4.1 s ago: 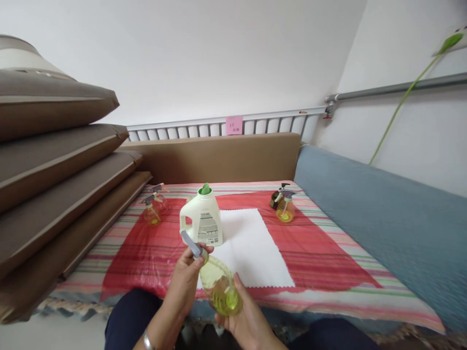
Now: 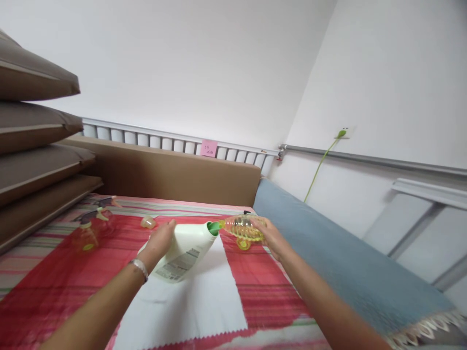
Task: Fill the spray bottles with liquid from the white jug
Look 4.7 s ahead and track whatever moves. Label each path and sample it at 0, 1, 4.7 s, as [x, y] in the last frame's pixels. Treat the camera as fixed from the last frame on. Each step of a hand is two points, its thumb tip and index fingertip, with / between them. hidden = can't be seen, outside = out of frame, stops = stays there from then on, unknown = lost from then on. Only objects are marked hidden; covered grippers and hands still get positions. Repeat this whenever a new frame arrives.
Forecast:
yellow transparent spray bottle: [242, 228] [239, 219] [193, 336]
grey and pale green trigger spray head: [106, 292] [106, 292] [89, 270]
white jug with green spout: [182, 251] [183, 251] [162, 245]
left hand: [168, 236]/[175, 233] [171, 233]/[176, 233] [100, 271]/[102, 271]
right hand: [251, 219]/[251, 218] [242, 212]/[249, 201] [210, 321]/[206, 306]

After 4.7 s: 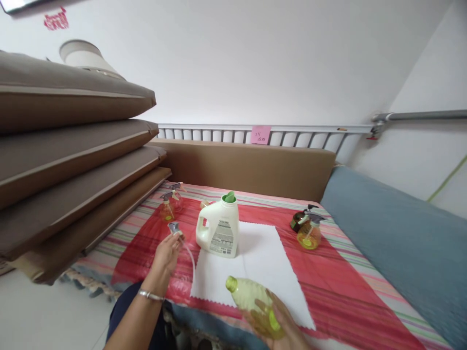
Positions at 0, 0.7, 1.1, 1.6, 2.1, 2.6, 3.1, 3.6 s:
yellow transparent spray bottle: [255, 305] [244, 287] [238, 278] [241, 280] [241, 284] [243, 288] [243, 287] [241, 284]
grey and pale green trigger spray head: [175, 230] [174, 223] [204, 238] [206, 239] stops
left hand: [180, 233]/[181, 234] [183, 227]/[180, 224] [213, 245]/[213, 236] [212, 246]/[214, 236] [213, 248]/[211, 237] [218, 254]/[218, 241] [219, 253]/[217, 241] [217, 250]/[214, 239]
right hand: [273, 299]/[266, 286] [264, 283]/[258, 275] [258, 277]/[251, 265] [258, 291]/[256, 270] [262, 290]/[253, 274] [270, 292]/[250, 276] [271, 286]/[249, 275] [266, 298]/[254, 275]

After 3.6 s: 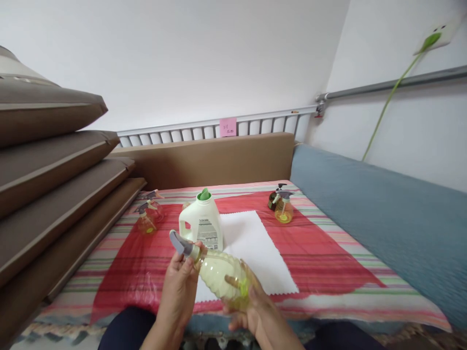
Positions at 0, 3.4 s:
yellow transparent spray bottle: [225, 278] [132, 231]
grey and pale green trigger spray head: [183, 246] [127, 213]
left hand: [192, 254]/[191, 243] [138, 225]/[137, 221]

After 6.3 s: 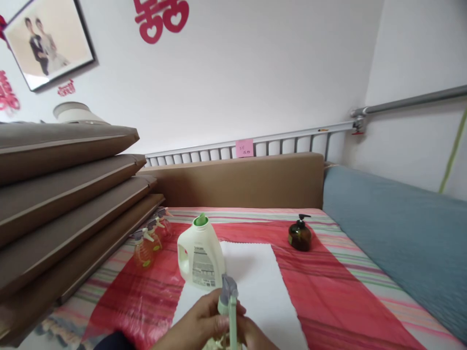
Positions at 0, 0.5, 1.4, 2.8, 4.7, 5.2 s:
yellow transparent spray bottle: [221, 342] [227, 298] [229, 292] [228, 290] [247, 278] [263, 266]
grey and pale green trigger spray head: [229, 294] [208, 258] [202, 248] [199, 252] hidden [175, 287]
left hand: [232, 320]/[239, 305] [213, 265]/[218, 252] [211, 259]/[212, 248] [209, 259]/[208, 245] unknown
right hand: outside/[212, 310] [248, 287]/[219, 302] [244, 295]/[232, 284] [243, 292]/[232, 283] [261, 280]/[250, 277] [280, 271]/[266, 267]

